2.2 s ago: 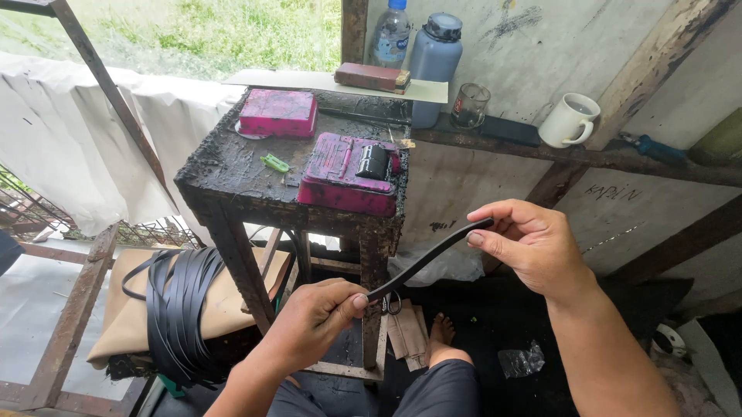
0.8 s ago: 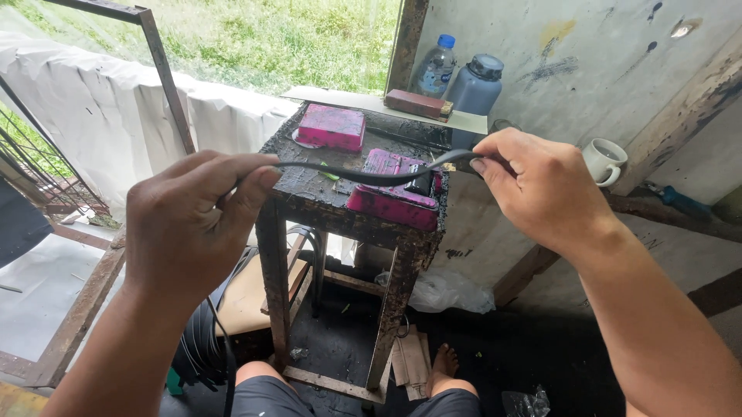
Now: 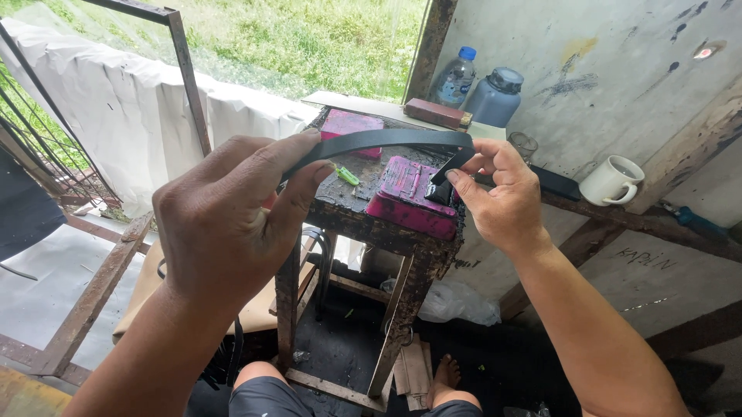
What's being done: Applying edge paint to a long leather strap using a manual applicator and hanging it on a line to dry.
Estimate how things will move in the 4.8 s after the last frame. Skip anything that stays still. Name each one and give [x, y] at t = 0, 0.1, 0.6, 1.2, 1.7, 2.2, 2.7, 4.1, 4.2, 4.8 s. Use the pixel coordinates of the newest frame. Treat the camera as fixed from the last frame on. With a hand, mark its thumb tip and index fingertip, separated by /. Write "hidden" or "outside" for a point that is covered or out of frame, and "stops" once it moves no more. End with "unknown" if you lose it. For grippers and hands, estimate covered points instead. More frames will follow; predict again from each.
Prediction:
long black leather strap: [371, 139] [371, 139] [363, 134] [325, 131] [295, 144] [299, 154] [316, 154] [275, 159] [306, 160] [276, 159]
left hand: [324, 166]/[314, 137] [324, 165]/[314, 139] [300, 152]/[291, 130] [247, 138]/[247, 128] [229, 140]/[227, 133] [239, 142]/[239, 140] [291, 154]/[299, 135] [254, 138]/[248, 129] [294, 147]/[287, 128] [404, 178]/[408, 174]
right hand: [452, 175]/[471, 149] [451, 177]/[470, 149] [451, 178]/[461, 145] [444, 175]/[435, 145] [433, 177]/[421, 165] [429, 182]/[414, 178] stops

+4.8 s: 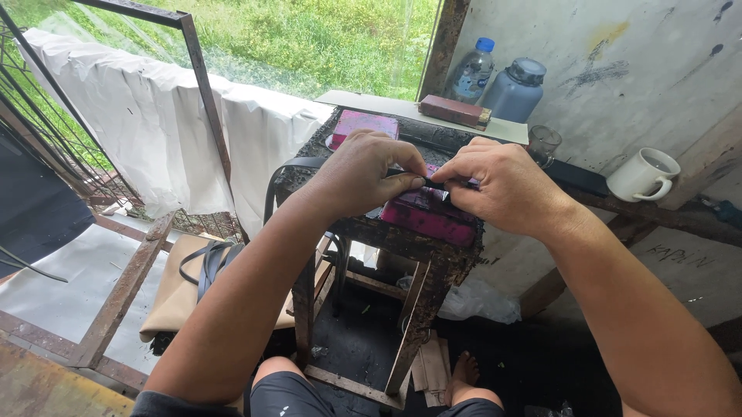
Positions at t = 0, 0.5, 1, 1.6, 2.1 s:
long black leather strap: [290, 164] [299, 163] [309, 162] [317, 163] [483, 199]
left hand: [421, 181]/[425, 176] [439, 187]/[440, 183] [438, 189]/[441, 181] [437, 191]/[440, 184] [434, 194]/[440, 186]
right hand: [450, 183]/[433, 179] [471, 188]/[453, 185] [499, 196]/[482, 189] [566, 221]/[553, 214] [619, 246]/[607, 239]

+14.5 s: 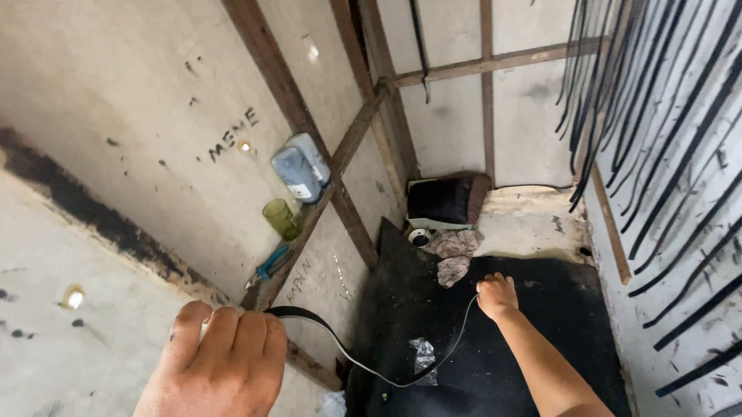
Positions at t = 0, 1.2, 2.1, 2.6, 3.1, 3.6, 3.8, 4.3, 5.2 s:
long black leather strap: [394, 383] hidden hidden [461, 115] [532, 63] [557, 40] [564, 27] outside outside
left hand: [259, 324]/[251, 354] [427, 190]/[413, 205] [462, 162]/[452, 167] [426, 172]/[425, 172] [374, 52]/[369, 42] [490, 155]/[492, 155] [503, 85]/[511, 81] outside outside
right hand: [480, 295]/[479, 294] [429, 171]/[442, 188] [456, 144]/[471, 155] [487, 75]/[486, 71] [570, 12]/outside outside outside outside outside

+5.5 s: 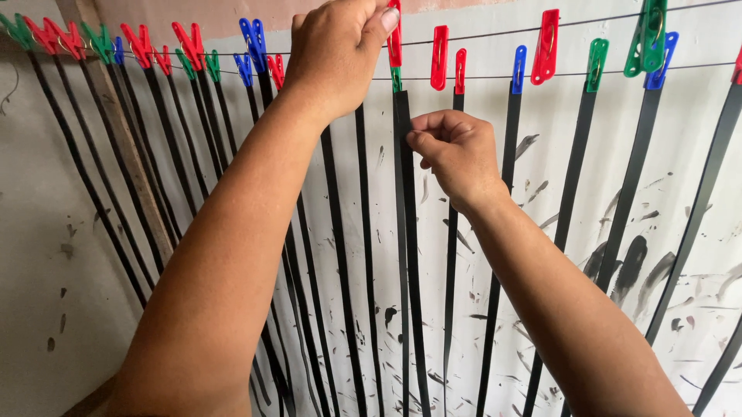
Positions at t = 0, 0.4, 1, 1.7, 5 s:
long black leather strap: [413, 266] [404, 255] [399, 254] [397, 250] hidden
left hand: [385, 15]/[373, 36] [382, 14]/[358, 44] [384, 17]/[360, 43] [356, 22]/[340, 47] unknown
right hand: [411, 136]/[411, 131] [408, 120]/[408, 118] [404, 108]/[405, 103] [400, 104]/[401, 92] outside

